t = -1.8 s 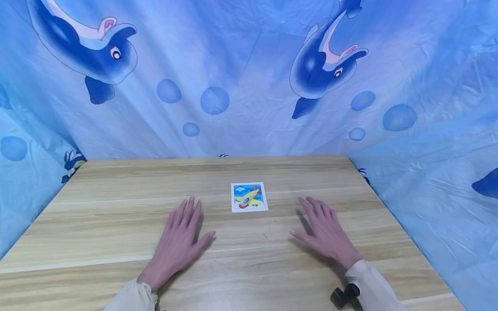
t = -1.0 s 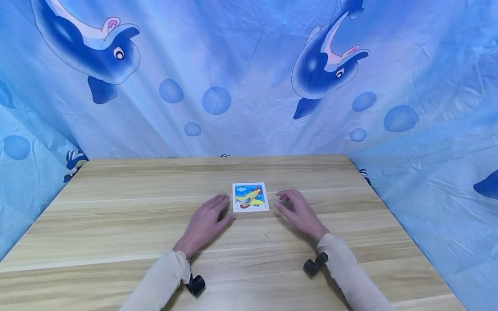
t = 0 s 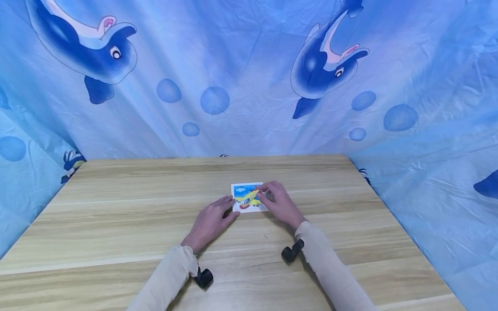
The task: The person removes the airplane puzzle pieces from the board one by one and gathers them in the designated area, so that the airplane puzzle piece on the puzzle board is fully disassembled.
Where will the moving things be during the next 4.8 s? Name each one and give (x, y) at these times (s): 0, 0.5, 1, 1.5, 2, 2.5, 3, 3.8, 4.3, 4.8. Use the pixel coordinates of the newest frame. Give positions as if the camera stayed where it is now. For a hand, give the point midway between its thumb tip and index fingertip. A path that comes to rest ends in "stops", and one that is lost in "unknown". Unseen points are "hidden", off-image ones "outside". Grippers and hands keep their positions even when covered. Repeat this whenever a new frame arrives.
right hand: (253, 195) (241, 193) (235, 191) stops

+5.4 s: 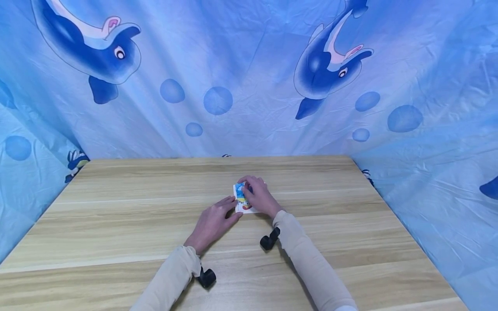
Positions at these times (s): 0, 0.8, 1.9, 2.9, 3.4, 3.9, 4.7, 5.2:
blue puzzle piece with white cloud: (240, 187) (262, 186) (281, 188) stops
right hand: (235, 188) (257, 185) (277, 188) (278, 188) (264, 188) (248, 191) (242, 191) (242, 190)

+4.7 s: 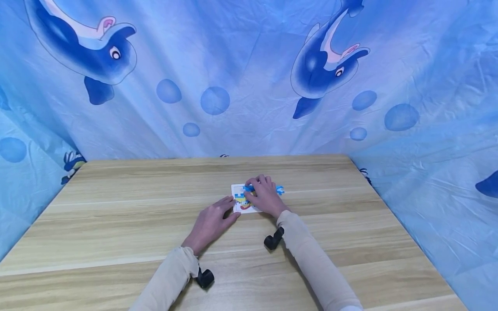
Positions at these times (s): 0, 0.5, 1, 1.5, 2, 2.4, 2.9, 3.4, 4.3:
blue sky puzzle piece: (248, 189) (248, 189) (248, 189) (248, 189) (249, 188) (248, 187) (248, 187) (256, 186) (278, 187)
right hand: (240, 191) (240, 190) (240, 190) (239, 189) (241, 188) (243, 187) (243, 187) (251, 185) (277, 186)

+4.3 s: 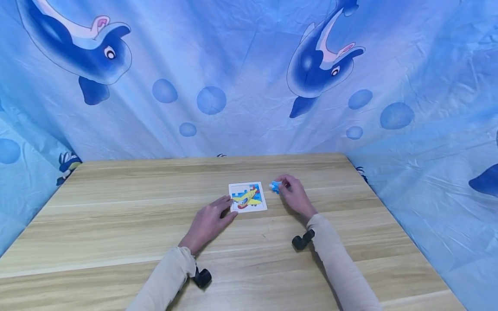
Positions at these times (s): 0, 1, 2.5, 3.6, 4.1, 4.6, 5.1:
blue sky puzzle piece: (275, 186) (289, 187) stops
right hand: (274, 185) (289, 186) (281, 185) (252, 189) (253, 187) (251, 186) (249, 184)

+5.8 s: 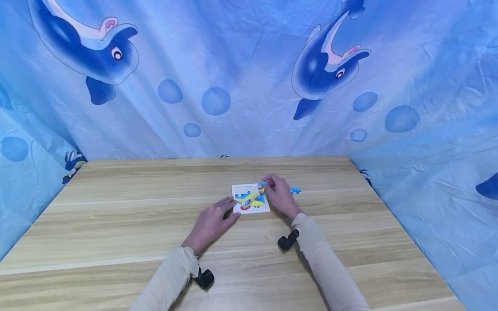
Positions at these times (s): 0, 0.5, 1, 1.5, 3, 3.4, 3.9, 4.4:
puzzle piece with red and yellow airplane tail: (263, 186) (279, 186) (289, 187) (300, 188) (310, 188) stops
right hand: (259, 184) (274, 184) (284, 186) (296, 187) (308, 188) (308, 188) (307, 191) (303, 188)

